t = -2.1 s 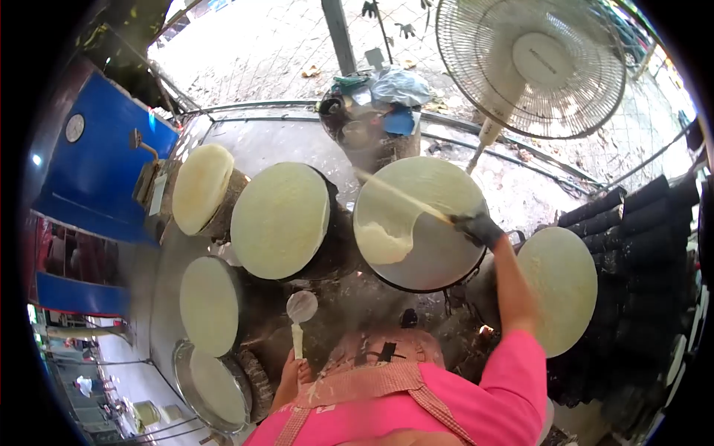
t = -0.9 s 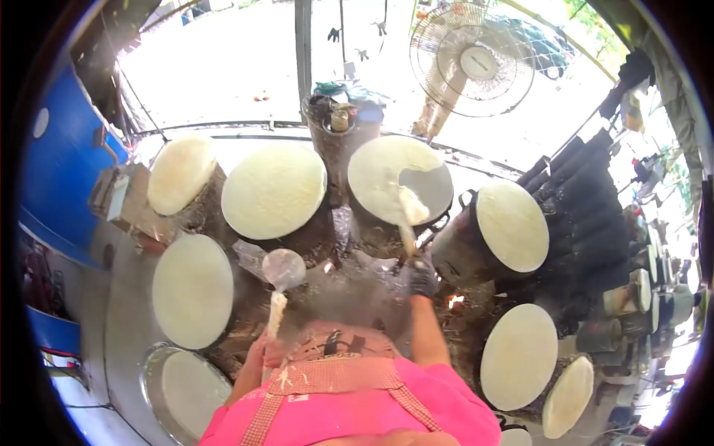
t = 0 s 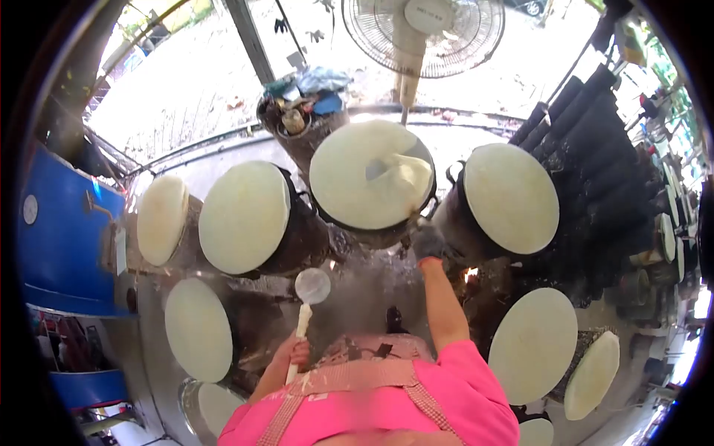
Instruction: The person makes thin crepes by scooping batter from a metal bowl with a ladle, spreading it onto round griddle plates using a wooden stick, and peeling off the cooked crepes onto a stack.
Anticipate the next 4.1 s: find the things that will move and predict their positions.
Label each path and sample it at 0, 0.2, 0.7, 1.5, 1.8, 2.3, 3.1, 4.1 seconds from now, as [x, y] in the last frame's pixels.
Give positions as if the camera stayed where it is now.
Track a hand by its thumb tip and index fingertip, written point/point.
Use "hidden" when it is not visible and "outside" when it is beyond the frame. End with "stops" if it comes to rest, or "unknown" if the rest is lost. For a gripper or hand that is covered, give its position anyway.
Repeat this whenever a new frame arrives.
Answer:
metal ladle with pale handle: [305, 314] [313, 311] [296, 311] [288, 244] [318, 203] [310, 260] [421, 420] [412, 387]
long flat wooden stick: [406, 207] [424, 206] [403, 194] [426, 177] [423, 186] [360, 226] [493, 431] [648, 395]
thin round cooked crepe: [535, 433] [535, 433] [535, 433] [535, 433] [535, 433] [535, 433] [535, 433] outside
left hand: [297, 336]/[295, 347] [307, 336]/[307, 346] [292, 339]/[293, 334] [285, 257]/[286, 263] [331, 215]/[327, 216] [309, 273]/[308, 278] [404, 419]/[414, 429] [398, 389]/[395, 396]
right hand: [419, 238]/[424, 236] [429, 235]/[436, 231] [404, 233]/[405, 236] [435, 215]/[440, 216] [434, 241]/[442, 239] [393, 295]/[403, 282] outside unknown

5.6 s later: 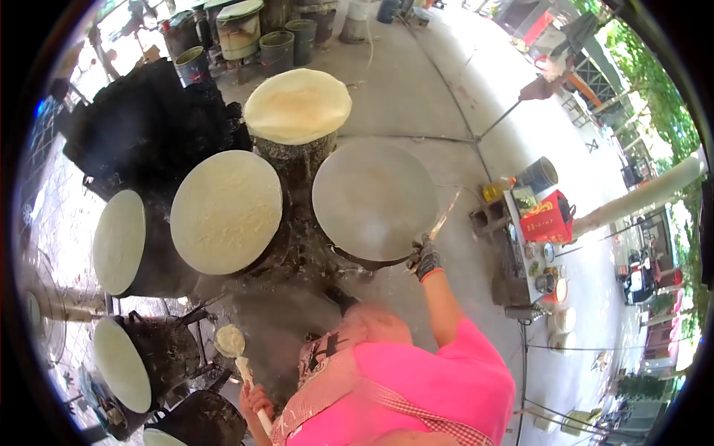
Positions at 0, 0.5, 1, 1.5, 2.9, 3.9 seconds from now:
metal ladle with pale handle: [243, 368] [314, 422] outside outside [394, 420] [364, 153]
long flat wooden stick: [443, 220] [226, 305] outside outside [403, 359] [422, 185]
left hand: [244, 383]/[250, 381] [327, 430]/[326, 421] outside outside [394, 423]/[403, 420] [368, 187]/[358, 159]
right hand: [422, 232]/[414, 243] [292, 290]/[288, 284] outside [396, 445]/[384, 442] [452, 333]/[450, 327] [437, 219]/[436, 226]

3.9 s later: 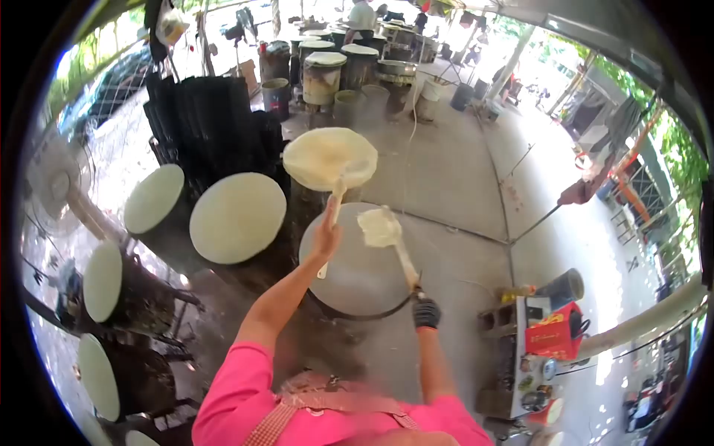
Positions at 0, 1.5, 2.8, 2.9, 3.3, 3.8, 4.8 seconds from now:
metal ladle with pale handle: [337, 201] [289, 305] [267, 361] [267, 362] [254, 373] [227, 385] [272, 381]
long flat wooden stick: [403, 254] [365, 247] [358, 268] [369, 279] [373, 294] [336, 320] [401, 277]
left hand: [332, 230]/[330, 204] [290, 335]/[279, 313] [288, 389]/[268, 372] [289, 390]/[269, 374] [270, 402]/[253, 383] [236, 413]/[226, 393] [266, 408]/[275, 393]
right hand: [406, 291]/[406, 299] [404, 275]/[404, 278] [408, 264]/[411, 268] [414, 266]/[416, 270] [431, 282]/[434, 291] [360, 365]/[366, 358] [404, 330]/[409, 330]

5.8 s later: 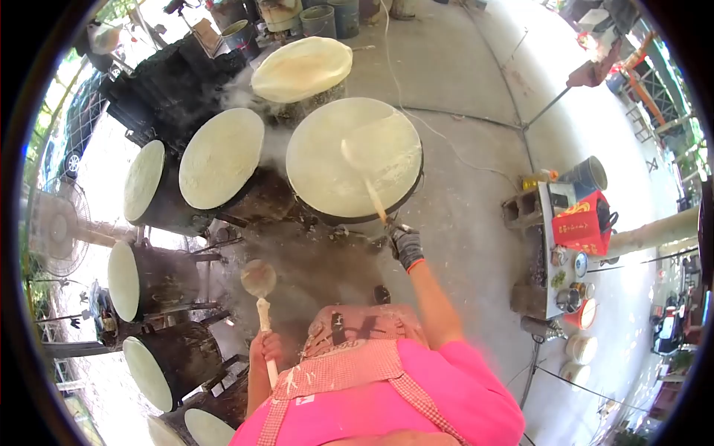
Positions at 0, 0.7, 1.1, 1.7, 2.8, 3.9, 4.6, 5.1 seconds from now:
metal ladle with pale handle: [263, 312] [279, 213] [314, 200] [219, 266] [192, 388] [190, 399] [197, 405] [198, 405]
long flat wooden stick: [370, 190] [390, 180] [366, 207] [275, 200] [141, 320] [116, 361] [125, 368] [154, 391]
left hand: [266, 332]/[266, 334] [279, 225]/[279, 235] [315, 213]/[312, 217] [220, 283]/[223, 274] [195, 388]/[196, 388] [195, 397]/[194, 399] [200, 404]/[198, 403] [199, 402]/[196, 400]
right hand: [395, 226]/[396, 229] [422, 204]/[432, 208] [386, 246]/[397, 246] [313, 247]/[322, 235] [153, 302]/[155, 295] [129, 351]/[126, 345] [132, 358]/[133, 354] [154, 358]/[155, 356]

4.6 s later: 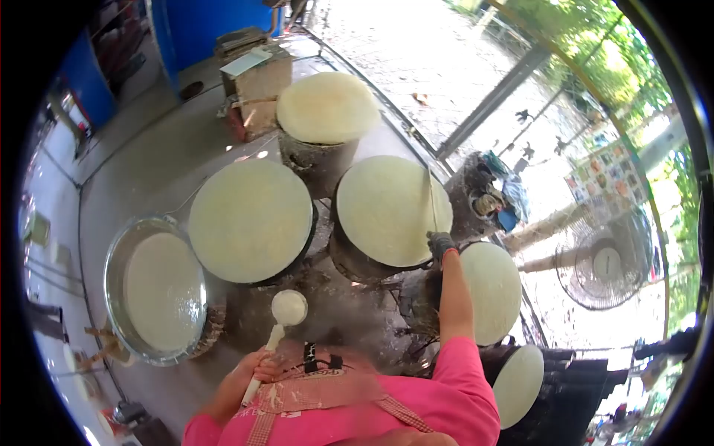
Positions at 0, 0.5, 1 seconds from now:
metal ladle with pale handle: [276, 337] [268, 365] [242, 362]
long flat wooden stick: [432, 201] [373, 206] [345, 283]
left hand: [272, 351]/[275, 346] [269, 375]/[274, 369] [238, 373]/[231, 386]
right hand: [428, 230]/[428, 237] [394, 263]/[394, 265] [401, 313]/[404, 300]

